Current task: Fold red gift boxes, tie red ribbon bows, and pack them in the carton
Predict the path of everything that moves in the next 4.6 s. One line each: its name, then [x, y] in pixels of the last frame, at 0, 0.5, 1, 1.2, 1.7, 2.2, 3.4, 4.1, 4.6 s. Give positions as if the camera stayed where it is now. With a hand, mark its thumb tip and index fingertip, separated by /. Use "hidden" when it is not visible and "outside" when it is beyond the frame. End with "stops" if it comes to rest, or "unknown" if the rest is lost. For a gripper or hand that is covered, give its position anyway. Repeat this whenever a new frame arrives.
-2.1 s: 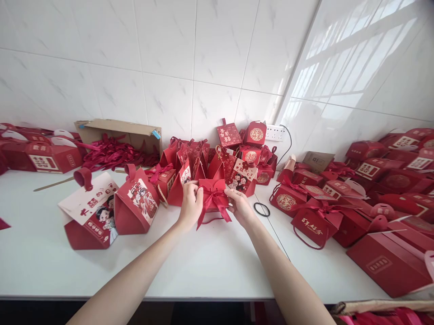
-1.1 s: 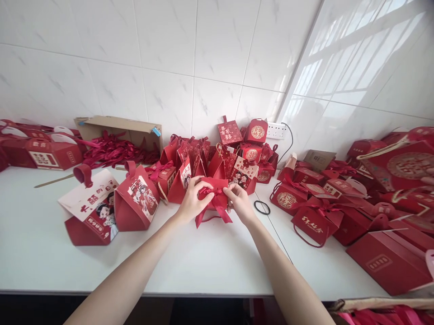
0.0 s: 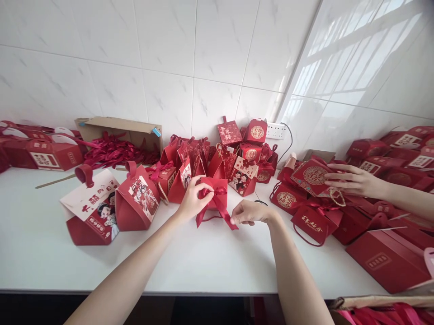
left hand: [212, 192]/[213, 193] [211, 193]/[213, 193] [212, 193]/[213, 193] [212, 193]/[213, 194] [212, 194]/[214, 194] [213, 194]/[214, 194] [203, 186]/[199, 194] [205, 185]/[203, 181] [205, 185]/[203, 179]
right hand: [229, 219]/[237, 222] [216, 211]/[226, 225] [195, 219]/[204, 230] [191, 220]/[203, 232] [202, 223]/[206, 233] [220, 189]/[223, 195] [223, 189]/[230, 195] [227, 190]/[234, 196] [225, 190]/[234, 197]

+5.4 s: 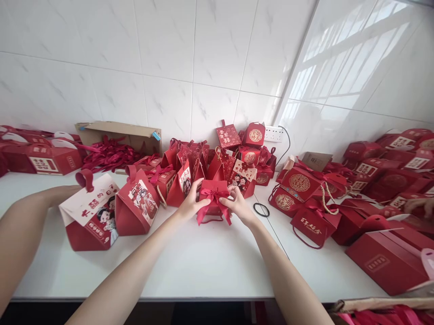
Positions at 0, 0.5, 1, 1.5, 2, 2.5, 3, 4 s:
red gift box with ribbon bow: [214, 198] [215, 201] [221, 199] [221, 187] [229, 193] [228, 189] stops
left hand: [210, 199]/[205, 179] [207, 197]/[208, 181] [209, 198]/[209, 181] [215, 196]/[209, 183] [220, 208]/[213, 189] [211, 196]/[213, 188] [213, 198]/[214, 188] [212, 199]/[212, 191]
right hand: [220, 198]/[228, 193] [225, 194]/[224, 183] [229, 196]/[228, 182] [236, 185]/[220, 184] [244, 189]/[231, 188] [238, 185]/[220, 186] stops

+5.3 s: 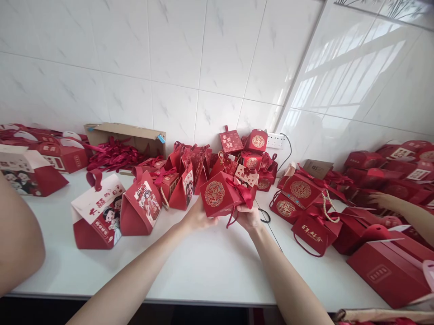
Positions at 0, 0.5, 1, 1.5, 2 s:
red gift box with ribbon bow: [224, 195] [217, 198] [235, 221] [278, 270] outside
right hand: [236, 210]/[235, 194] [221, 218]/[229, 178] [242, 243]/[257, 207] [272, 297]/[317, 263] outside/[346, 317]

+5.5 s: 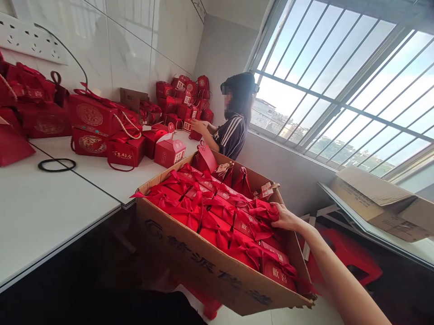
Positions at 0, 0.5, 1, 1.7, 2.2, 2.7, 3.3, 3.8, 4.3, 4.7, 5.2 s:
right hand: [274, 223]/[270, 204] [273, 220]/[262, 209] [203, 176]/[197, 174] unknown

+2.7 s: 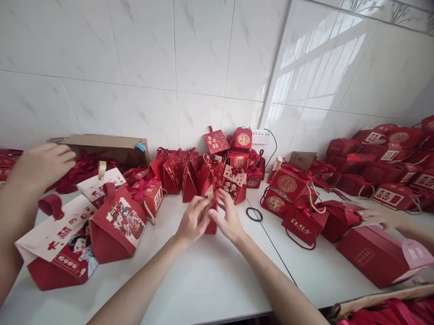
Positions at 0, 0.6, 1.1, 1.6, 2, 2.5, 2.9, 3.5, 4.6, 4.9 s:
red triangular box with cartoon couple: [210, 211] [207, 228] [207, 229] [208, 229] [208, 229] [230, 202] [227, 200] [219, 202] [219, 199] [212, 199]
left hand: [210, 211]/[214, 202] [209, 198]/[205, 201] [207, 199]/[213, 196] [206, 205]/[213, 195] [207, 204]/[213, 195] [213, 212]/[205, 189] [216, 220]/[204, 190] [205, 199]/[205, 197] [214, 219]/[196, 187] [193, 191]/[198, 195]
right hand: [212, 206]/[217, 192] [219, 208]/[219, 203] [220, 210]/[209, 206] [216, 207]/[215, 201] [215, 205]/[215, 205] [254, 189]/[252, 193] [253, 189]/[249, 188] [230, 197]/[231, 198] [236, 192]/[236, 187] [233, 190]/[227, 191]

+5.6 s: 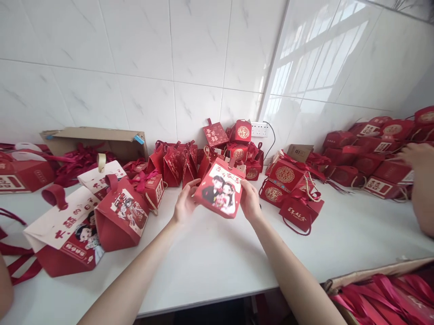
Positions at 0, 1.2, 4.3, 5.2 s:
red triangular box with cartoon couple: [220, 190] [221, 252] hidden hidden
red box with gold emblem and cream rope handle: [288, 175] [288, 175] [288, 175] [243, 191]
left hand: [192, 187]/[200, 183] [227, 221]/[229, 221] [219, 214]/[219, 213] [226, 221]/[226, 198]
right hand: [238, 182]/[233, 182] [246, 239]/[244, 220] unknown

